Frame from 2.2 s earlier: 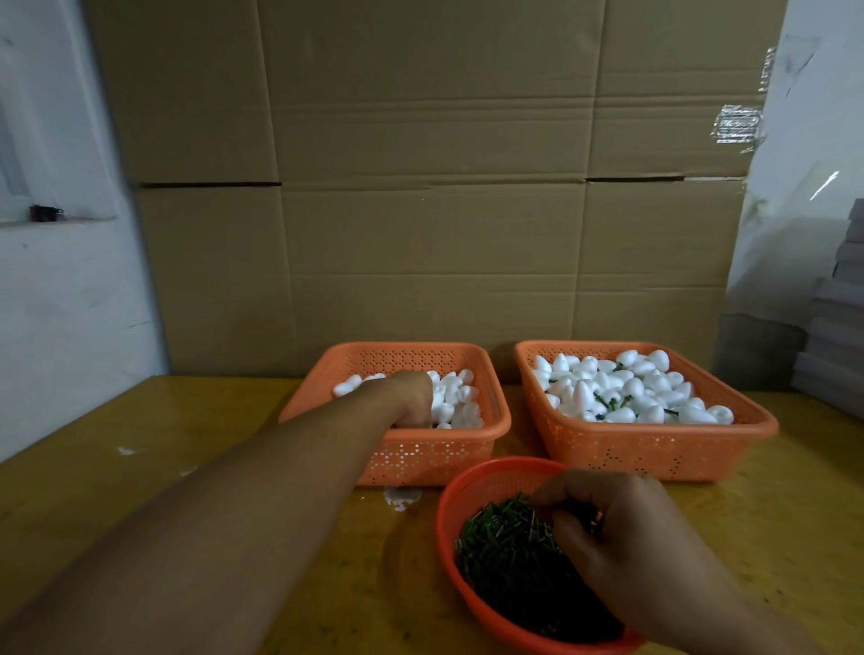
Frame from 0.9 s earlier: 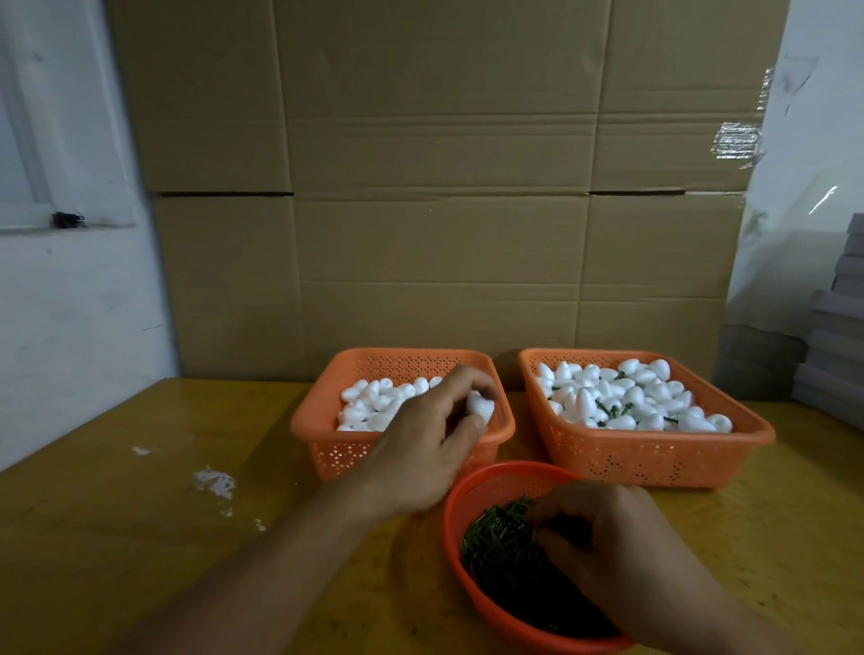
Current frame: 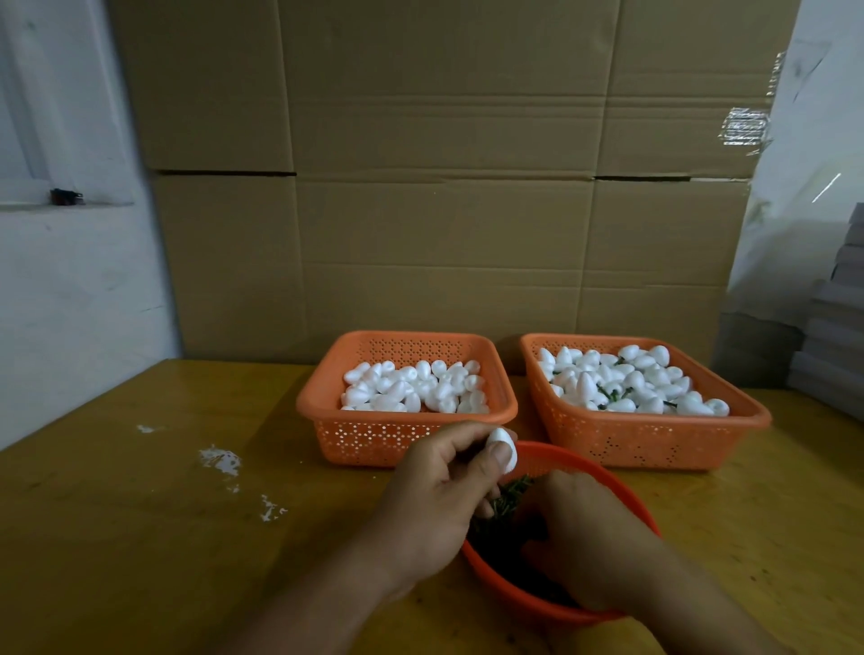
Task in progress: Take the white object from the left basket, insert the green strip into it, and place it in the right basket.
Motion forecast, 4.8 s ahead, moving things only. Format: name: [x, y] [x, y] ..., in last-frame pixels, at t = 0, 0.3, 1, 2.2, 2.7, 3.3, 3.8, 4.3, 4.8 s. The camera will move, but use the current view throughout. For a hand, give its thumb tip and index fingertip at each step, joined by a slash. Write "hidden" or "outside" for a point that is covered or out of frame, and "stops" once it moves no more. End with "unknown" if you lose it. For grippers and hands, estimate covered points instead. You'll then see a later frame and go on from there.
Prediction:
white foam teardrop: [502, 450] [490, 445] [490, 448] [496, 464] [508, 450] [505, 449] [505, 445] [512, 438] [602, 354]
green stem strip: hidden hidden [529, 458] [512, 472] hidden hidden hidden hidden [620, 365]
left hand: [511, 448]/[523, 442] [485, 431]/[511, 440] [490, 425]/[502, 452] [499, 433]/[500, 469] [513, 461]/[520, 449] [510, 452]/[516, 451] [515, 449]/[519, 448] [520, 441]/[521, 438] [500, 447]/[515, 471]
right hand: [528, 534]/[537, 546] [532, 509]/[525, 518] [548, 475]/[547, 474] [515, 492]/[513, 479] [514, 484]/[516, 491] [510, 484]/[510, 481] [507, 481]/[507, 490] [518, 467]/[520, 488] [610, 372]/[603, 382]

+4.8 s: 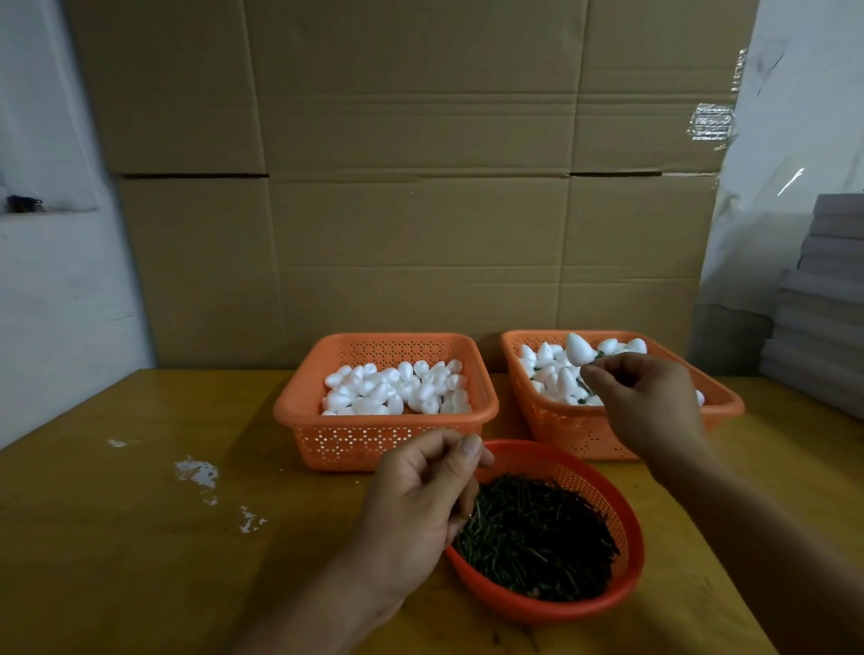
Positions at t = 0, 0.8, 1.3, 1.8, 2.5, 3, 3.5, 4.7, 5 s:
white foam teardrop: hidden hidden hidden hidden hidden hidden [423, 373] [504, 474] [494, 463]
left hand: [477, 447]/[493, 470] [521, 484]/[502, 496] [468, 433]/[466, 448] [385, 384]/[376, 384] [387, 413]/[381, 404] [380, 409]/[387, 404] [419, 391]/[425, 367] [522, 491]/[521, 458] [502, 451]/[505, 465]
right hand: [587, 367]/[581, 377] [601, 372]/[619, 370] [560, 421]/[548, 425] [508, 477]/[526, 503] [533, 449]/[564, 489] [519, 465]/[568, 503] [515, 509]/[516, 505] [512, 558]/[520, 546] [516, 541]/[527, 539]

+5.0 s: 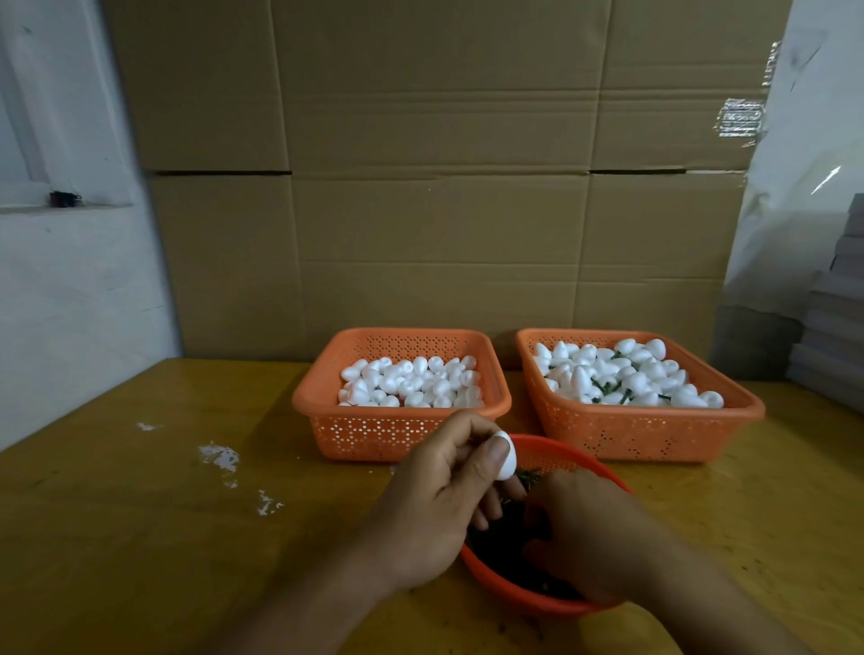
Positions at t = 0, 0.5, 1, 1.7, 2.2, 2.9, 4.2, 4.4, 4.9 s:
white foam teardrop: [504, 455] [487, 453] [478, 446] [475, 442] [485, 449] [494, 436] [491, 427] stops
left hand: [511, 444]/[514, 458] [480, 431]/[501, 449] [473, 420]/[495, 446] [467, 413]/[490, 445] [481, 425]/[495, 452] [495, 427]/[515, 447] [507, 435]/[518, 455] [509, 437]/[520, 449] [508, 434]/[525, 437]
right hand: [524, 535]/[535, 534] [526, 514]/[538, 517] [536, 457]/[535, 467] [509, 471]/[508, 470] [501, 479]/[494, 476] [507, 463]/[501, 471] [499, 470]/[490, 469] [497, 468]/[488, 457] [501, 464]/[490, 458]

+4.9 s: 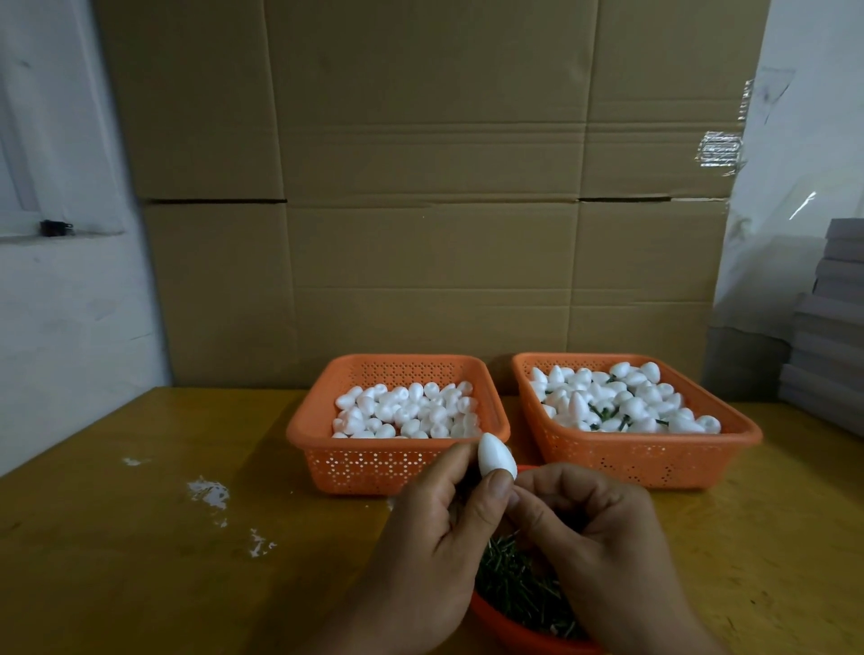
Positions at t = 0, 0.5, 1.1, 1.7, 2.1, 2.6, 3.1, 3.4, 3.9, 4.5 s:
white foam teardrop: [495, 458] [584, 376] hidden hidden hidden hidden hidden hidden hidden hidden
left hand: [512, 471]/[529, 473] [528, 511]/[535, 498] [545, 528]/[540, 513] [546, 531]/[534, 515] [499, 476]/[467, 518] [414, 376]/[423, 381] [430, 439]/[427, 428] [437, 437]/[432, 422] [431, 414]/[444, 395] [464, 427]/[482, 408]
right hand: [506, 503]/[494, 497] [586, 394]/[584, 402] [614, 393]/[628, 411] [631, 400]/[635, 431] [591, 458]/[566, 459] [547, 509]/[535, 502] unknown

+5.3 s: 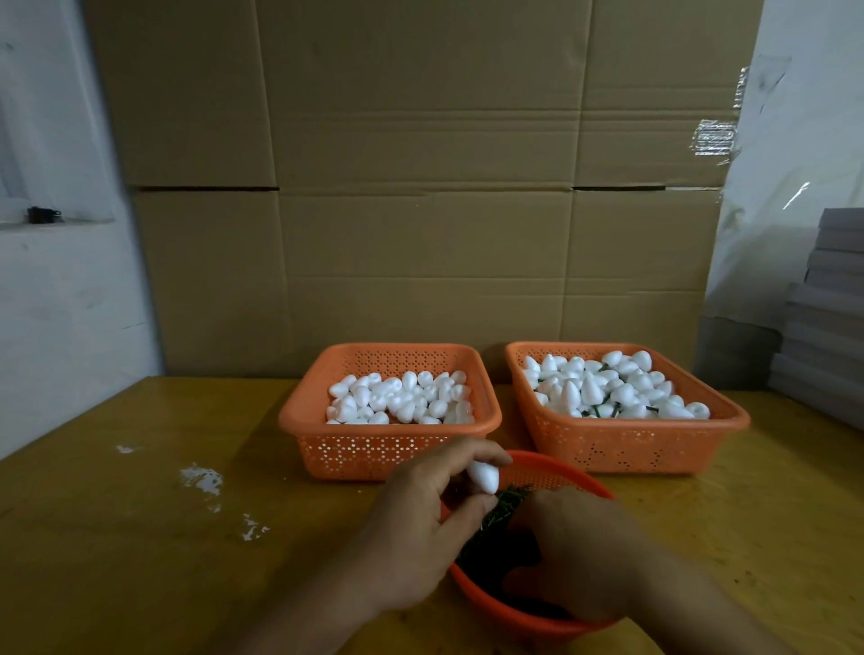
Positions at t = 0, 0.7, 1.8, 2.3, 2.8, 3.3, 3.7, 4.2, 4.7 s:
white foam teardrop: [483, 475] [469, 458] [465, 470] [472, 481] [479, 471] [482, 464] [480, 464] [480, 462] [481, 453]
left hand: [495, 497]/[515, 464] [461, 444]/[481, 458] [474, 432]/[478, 474] [489, 450]/[482, 480] [505, 470]/[500, 475] [504, 473]/[511, 470] [506, 467]/[510, 477] [508, 467]/[510, 480] [511, 465]/[516, 458]
right hand: [494, 569]/[515, 546] [508, 524]/[520, 536] [506, 504]/[480, 477] [498, 513]/[477, 493] [499, 511]/[488, 493] [499, 503]/[495, 499] [507, 507]/[497, 493] [503, 501]/[489, 494] [506, 499]/[492, 504]

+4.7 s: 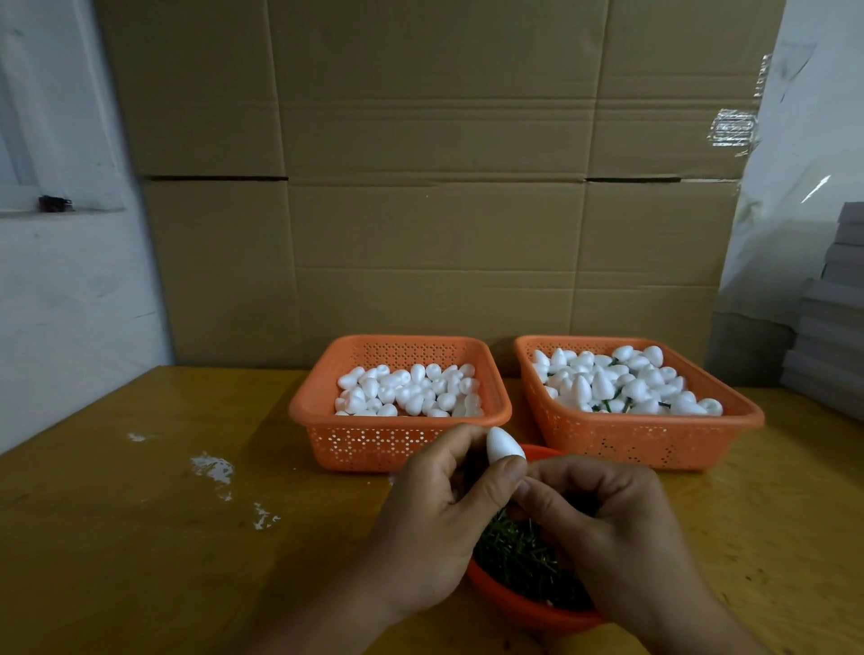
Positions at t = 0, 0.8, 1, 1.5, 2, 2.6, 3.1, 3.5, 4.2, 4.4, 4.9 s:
white foam teardrop: [505, 447] [611, 382] [622, 375] stops
white foam teardrop: hidden hidden hidden hidden hidden hidden hidden hidden [424, 379] [441, 366] hidden
left hand: [526, 459]/[530, 452] [522, 483]/[523, 463] [535, 503]/[529, 473] [534, 500]/[480, 524] [461, 416]/[462, 438] [404, 387]/[407, 388] [401, 412]/[395, 404] [407, 418]/[402, 402] [424, 383]/[428, 374] [442, 374]/[448, 359] [507, 413]/[525, 419]
right hand: [521, 493]/[506, 497] [623, 379]/[632, 400] [625, 378]/[649, 389] [626, 381]/[640, 414] [559, 461]/[540, 462] [542, 479]/[533, 487] [539, 493]/[526, 489] [537, 501]/[524, 495] [543, 493]/[532, 486] [544, 492]/[532, 486] [533, 513]/[521, 507]

